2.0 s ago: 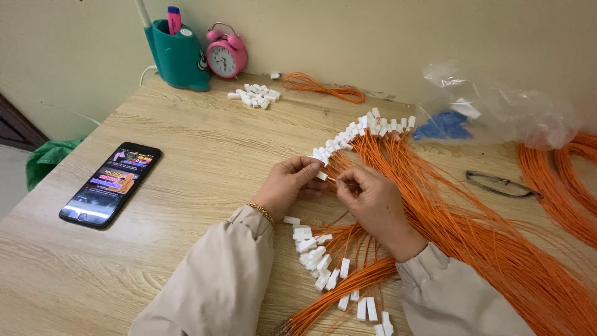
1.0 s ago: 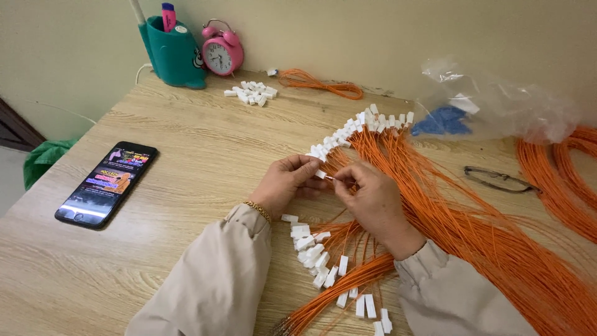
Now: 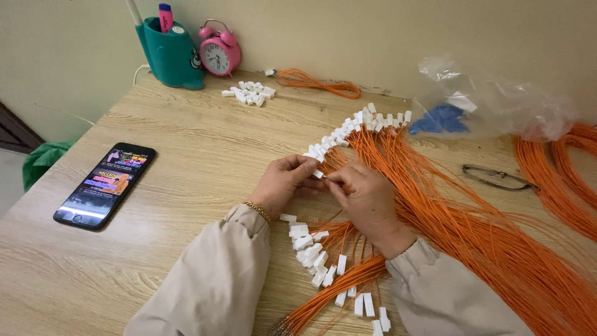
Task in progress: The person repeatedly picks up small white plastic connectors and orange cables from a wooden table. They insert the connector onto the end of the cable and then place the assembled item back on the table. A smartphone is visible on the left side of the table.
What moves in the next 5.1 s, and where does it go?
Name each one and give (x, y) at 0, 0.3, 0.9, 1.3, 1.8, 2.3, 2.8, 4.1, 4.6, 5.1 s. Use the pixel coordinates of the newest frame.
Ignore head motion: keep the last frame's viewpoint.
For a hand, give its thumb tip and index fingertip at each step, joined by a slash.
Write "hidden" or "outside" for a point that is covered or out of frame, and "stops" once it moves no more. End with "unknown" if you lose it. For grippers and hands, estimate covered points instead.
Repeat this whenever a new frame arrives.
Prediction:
white connector with orange lead: (318, 174) (316, 171) (317, 172) (321, 175) (322, 174) (320, 174) (320, 160) hidden hidden hidden
right hand: (329, 182)/(328, 180) (329, 183)/(322, 179) (333, 181)/(334, 181) (331, 180)/(331, 182) (332, 177)/(332, 179) (344, 200)/(331, 199) (329, 214)/(329, 213) (347, 182)/(345, 185) (319, 297)/(323, 298) (314, 295)/(322, 298)

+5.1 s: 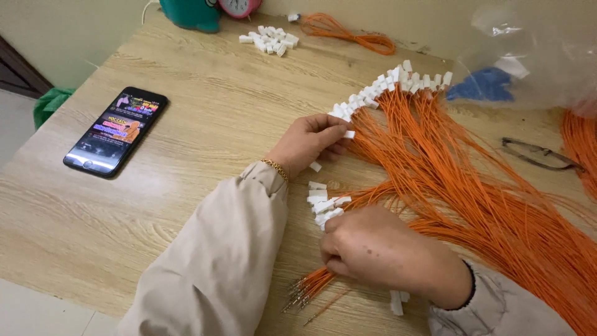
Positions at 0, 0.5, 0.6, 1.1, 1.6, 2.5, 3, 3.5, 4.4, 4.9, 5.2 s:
orange cable: (328, 265) (361, 145) (364, 137) (364, 136) (363, 138) (363, 141) (360, 141) (363, 142) stops
right hand: (332, 261)/(339, 264) (369, 157)/(358, 155) (373, 139)/(364, 139) (373, 140)/(368, 134) (371, 144)/(368, 141) (371, 146)/(369, 148) (364, 143)/(367, 146) (366, 143)/(368, 150) (374, 147)/(372, 149) (369, 144)/(369, 149) (366, 150)/(365, 152)

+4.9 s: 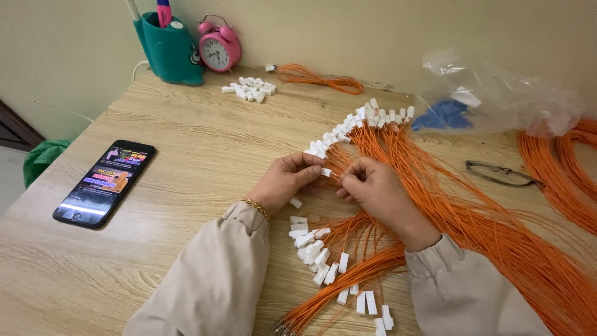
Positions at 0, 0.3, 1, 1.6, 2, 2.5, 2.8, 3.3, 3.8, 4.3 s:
white connector with orange lead: (296, 203) (296, 203) (296, 203) (296, 203) (317, 175) (315, 179) (318, 174) stops
orange cable: hidden hidden hidden hidden hidden hidden hidden (311, 297) (306, 273) (335, 163)
right hand: (341, 177)/(342, 182) (339, 182)/(339, 184) (336, 177)/(336, 181) (318, 220)/(324, 215) (332, 187)/(333, 191) (320, 304)/(320, 303) (327, 331)/(335, 324) (312, 297)/(324, 298) (311, 274)/(317, 276) (337, 172)/(336, 179)

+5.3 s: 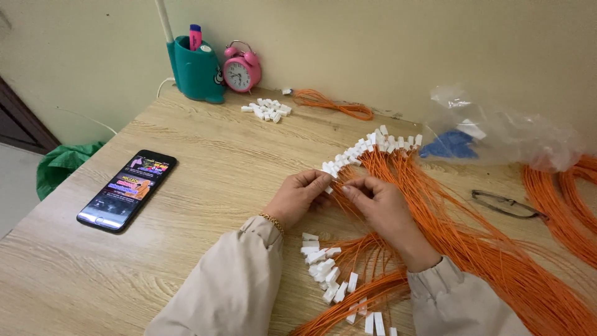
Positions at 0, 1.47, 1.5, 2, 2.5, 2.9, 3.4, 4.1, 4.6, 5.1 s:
white connector with orange lead: hidden hidden hidden hidden hidden hidden hidden (312, 232) (331, 191) (334, 190)
orange cable: hidden hidden hidden hidden hidden hidden (327, 230) (333, 233) (343, 195) (347, 184)
left hand: (328, 174)/(332, 181) (326, 180)/(335, 178) (326, 181)/(335, 178) (326, 181)/(332, 177) (328, 185)/(332, 181) (328, 184)/(332, 179) (327, 182)/(328, 171) (328, 182)/(332, 178) (331, 182)/(330, 183) (331, 189)/(336, 181)
right hand: (346, 188)/(343, 186) (346, 192)/(343, 190) (345, 192)/(343, 190) (348, 193)/(346, 194) (345, 191)/(345, 193) (346, 191)/(343, 194) (337, 236)/(334, 236) (332, 233)/(336, 236) (349, 195)/(343, 195) (351, 189)/(345, 184)

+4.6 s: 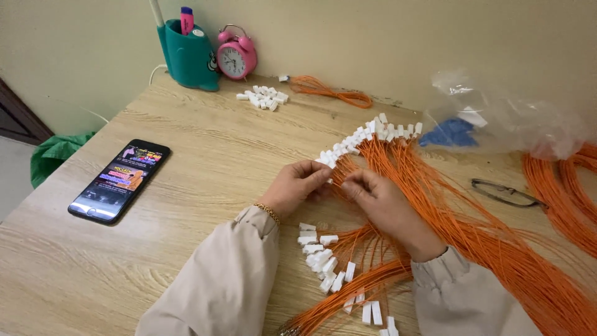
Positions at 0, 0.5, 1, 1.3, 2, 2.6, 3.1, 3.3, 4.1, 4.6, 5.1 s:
orange cable: (341, 185) (345, 174) (343, 173) (345, 175) (342, 183) (345, 181) (345, 183) (343, 186) (343, 188) (342, 182) hidden
white connector with orange lead: (350, 271) (350, 271) (350, 271) (350, 271) (350, 271) (350, 271) (350, 271) (350, 271) (350, 271) (350, 271) (351, 249)
left hand: (329, 172)/(329, 172) (329, 178)/(334, 170) (329, 178)/(334, 171) (328, 177)/(335, 169) (327, 178)/(333, 170) (328, 179)/(332, 168) (328, 181)/(332, 168) (328, 183)/(332, 169) (331, 184)/(333, 168) (332, 180)/(333, 163) (342, 188)/(346, 178)
right hand: (347, 184)/(342, 184) (350, 178)/(343, 173) (347, 176)/(344, 169) (350, 180)/(345, 182) (347, 183)/(342, 184) (351, 183)/(347, 187) (352, 184)/(348, 188) (347, 186)/(342, 189) (344, 188)/(339, 191) (363, 245)/(350, 241) (359, 233)/(354, 233)

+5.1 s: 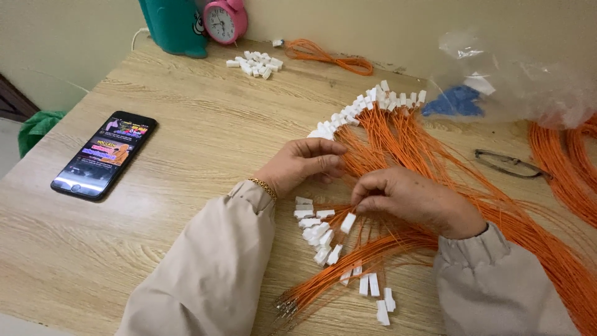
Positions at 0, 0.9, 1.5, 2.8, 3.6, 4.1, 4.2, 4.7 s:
white connector with orange lead: (348, 223) (335, 153) (333, 156) stops
orange cable: hidden (308, 278) (314, 263) (345, 158) stops
left hand: (339, 160)/(344, 150) (331, 147)/(337, 146) (330, 150)/(339, 145) (328, 148)/(333, 145) (328, 141)/(330, 152) stops
right hand: (357, 206)/(351, 206) (309, 285)/(312, 278) (311, 265)/(314, 267) (350, 164)/(349, 159) (352, 163)/(349, 162) (348, 165)/(345, 162) (347, 164)/(342, 160) (350, 162)/(348, 167)

